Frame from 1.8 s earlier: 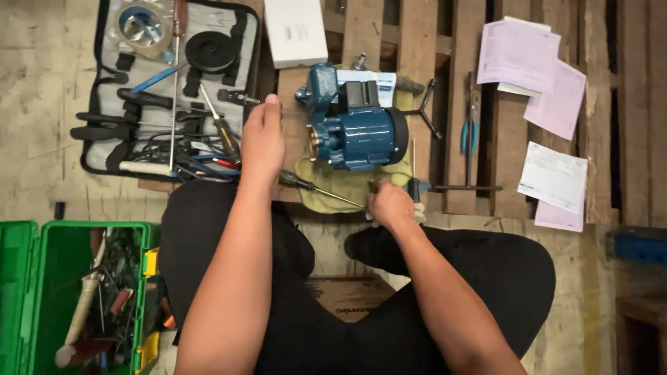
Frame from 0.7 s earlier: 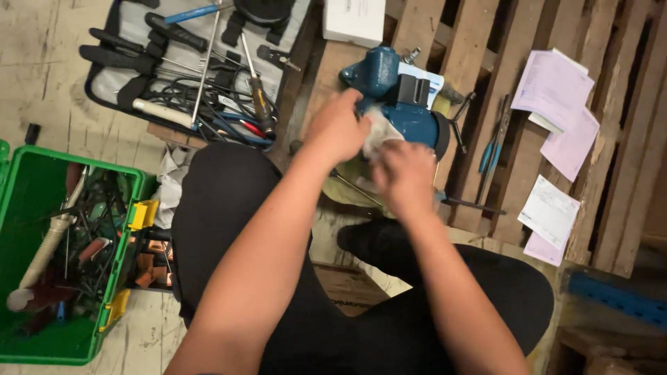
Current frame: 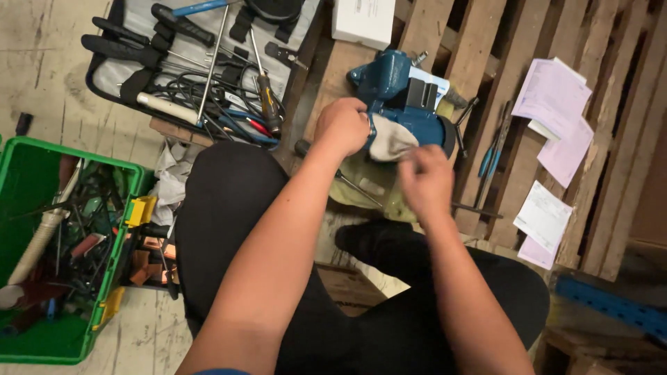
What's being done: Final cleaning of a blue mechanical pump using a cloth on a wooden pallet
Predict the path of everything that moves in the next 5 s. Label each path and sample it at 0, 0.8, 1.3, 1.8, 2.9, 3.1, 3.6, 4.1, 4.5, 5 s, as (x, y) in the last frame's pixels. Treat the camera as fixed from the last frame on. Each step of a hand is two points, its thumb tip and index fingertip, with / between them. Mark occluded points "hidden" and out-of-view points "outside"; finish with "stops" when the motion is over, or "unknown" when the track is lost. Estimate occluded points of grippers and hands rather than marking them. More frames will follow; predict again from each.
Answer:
off-white wiping cloth: (391, 140) (401, 140) (397, 119) (417, 114) (403, 117) (394, 116) (394, 115) (397, 122) (406, 70) (396, 60)
left hand: (362, 115)/(364, 110) (360, 121)/(366, 112) (361, 116)/(364, 108) (359, 116)/(364, 109) (358, 114)/(365, 106) (360, 115)/(364, 107) (358, 113)/(364, 105) (362, 114)/(366, 108) (380, 124)/(369, 108) (377, 129)/(367, 106)
right hand: (405, 160)/(404, 158) (416, 163)/(410, 159) (383, 152)/(386, 135) (437, 112)/(434, 114) (397, 143)/(395, 136) (394, 130)/(396, 117) (398, 122)/(401, 129) (412, 112)/(410, 120) (381, 110)/(400, 80) (373, 91)/(390, 66)

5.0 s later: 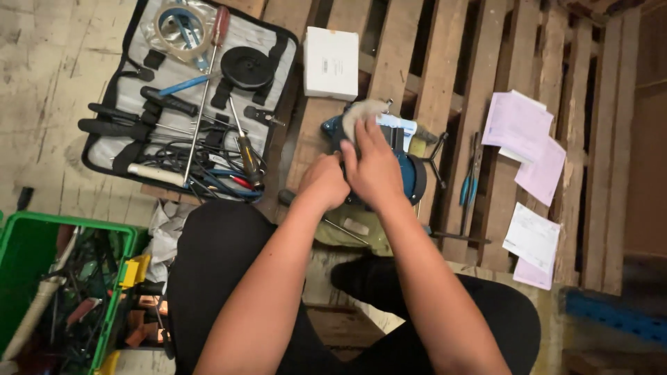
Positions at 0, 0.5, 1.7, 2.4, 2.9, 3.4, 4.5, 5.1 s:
off-white wiping cloth: (361, 116) (368, 155) (354, 153) (386, 128) (387, 149) (395, 161) (371, 204) (391, 267)
left hand: (350, 178)/(340, 156) (353, 179)/(340, 155) (355, 179)/(342, 152) (353, 178)/(340, 152) (355, 179)/(342, 155) (356, 180)/(342, 156) (341, 171)/(339, 156) (387, 290)/(383, 257)
right hand: (343, 144)/(356, 120) (363, 177)/(364, 172) (350, 154)/(360, 162) (376, 150)/(373, 143) (390, 166)/(381, 150) (375, 183)/(390, 156) (367, 227)/(356, 214) (408, 260)/(399, 256)

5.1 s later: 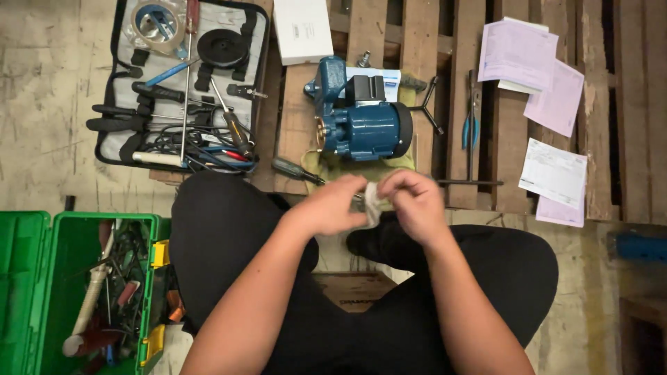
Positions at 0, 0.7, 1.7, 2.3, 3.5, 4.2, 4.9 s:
off-white wiping cloth: (372, 203) (417, 151) (386, 120) (373, 114) (367, 110) (367, 128) (424, 122)
left hand: (369, 224)/(366, 197) (376, 156)/(380, 153) (359, 132)/(365, 113) (343, 141)/(336, 109) (345, 133)/(337, 107) (339, 137)/(337, 107) (336, 100)/(315, 101)
right hand: (389, 195)/(378, 190) (491, 121)/(497, 102) (369, 151)/(371, 147) (350, 145)/(343, 124) (360, 129)/(359, 113) (374, 147)/(373, 142) (459, 115)/(455, 131)

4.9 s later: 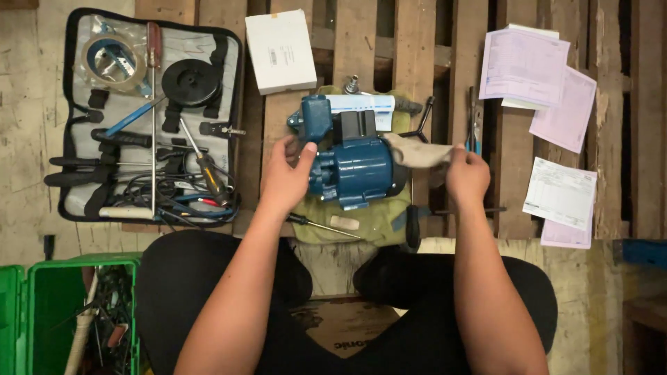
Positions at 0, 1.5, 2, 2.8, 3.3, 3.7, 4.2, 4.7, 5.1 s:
blue mechanical pump: (349, 160) (367, 187) (304, 195) (356, 188) (392, 244) (441, 285) (473, 332) (456, 304) (450, 319)
off-white wiping cloth: (418, 153) (480, 140) (485, 112) (447, 184) (468, 209) (517, 221) (550, 263) outside (487, 313)
left hand: (316, 147)/(294, 141) (304, 150)/(329, 124) (290, 177)/(304, 148) (201, 205)/(232, 138) (326, 252)/(360, 161) (401, 316)/(386, 176) (431, 351)/(419, 222) (392, 294)/(390, 210) (405, 317)/(400, 211)
right hand: (456, 149)/(452, 163) (447, 140)/(430, 145) (515, 133)/(473, 102) (431, 200)/(428, 173) (424, 268)/(457, 212) (469, 305)/(504, 229) (506, 344)/(539, 285) outside (511, 342)/(526, 331)

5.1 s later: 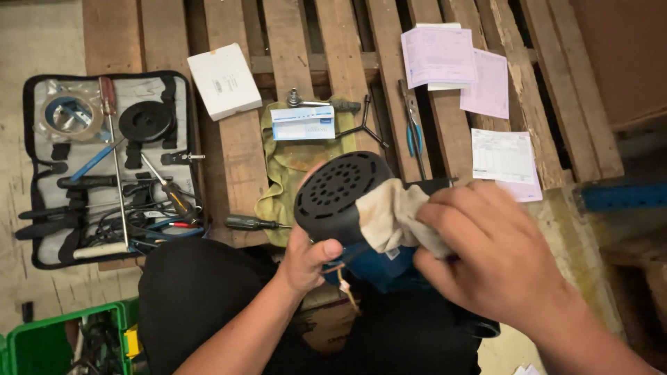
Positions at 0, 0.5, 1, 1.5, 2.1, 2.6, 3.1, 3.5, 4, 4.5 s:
blue mechanical pump: (380, 240) (367, 241) (371, 240) (365, 242) (362, 247) (360, 243) (365, 244) (362, 241) (363, 239) (358, 248)
off-white wiping cloth: (396, 217) (379, 216) (371, 219) (439, 204) (390, 211) (388, 211) (391, 200) (391, 216) (390, 202) (393, 198)
left hand: (337, 240)/(327, 166) (336, 249)/(315, 171) (335, 239)/(316, 174) (329, 249)/(306, 174) (332, 260)/(308, 179) (331, 253)/(303, 178) (336, 256)/(306, 178) (328, 250)/(304, 175) (326, 242)/(307, 175) (329, 261)/(302, 179)
right hand: (420, 235)/(424, 220) (386, 230)/(392, 218) (381, 224)/(383, 215) (423, 213)/(430, 208) (401, 232)/(404, 234) (407, 243)/(392, 229) (396, 228)/(407, 224) (391, 224)/(380, 227) (400, 196)/(398, 202) (391, 229)/(388, 220)

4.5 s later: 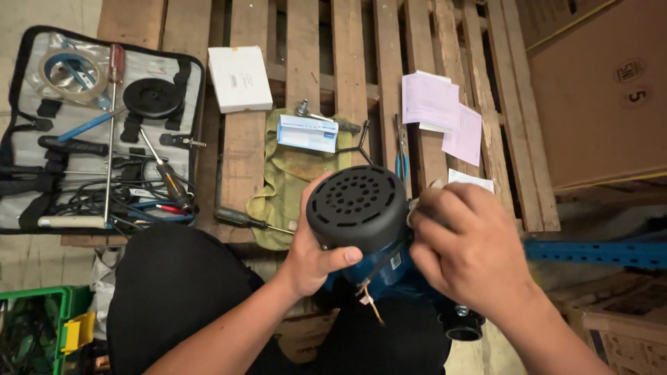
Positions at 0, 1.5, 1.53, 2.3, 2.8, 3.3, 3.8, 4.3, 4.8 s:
blue mechanical pump: (382, 245) (369, 235) (367, 232) (317, 189) (315, 181) (315, 177) (318, 177) (318, 168) (316, 165)
off-white wiping cloth: (421, 203) (482, 264) (481, 263) (379, 144) (371, 140) (369, 133) (393, 127) (333, 160) (327, 153)
left hand: (358, 252)/(335, 177) (331, 226)/(312, 184) (328, 219)/(309, 181) (264, 175)/(280, 185) (267, 161)/(278, 174) (265, 156)/(268, 172) (269, 159)/(268, 178) (290, 174)/(268, 167) (287, 179)/(271, 165)
right hand: (416, 230)/(413, 222) (470, 249)/(453, 249) (471, 250)/(455, 249) (383, 146)/(375, 146) (372, 146)/(369, 147) (370, 145)/(366, 146) (407, 128)/(404, 135) (302, 192)/(302, 183) (304, 179)/(311, 162)

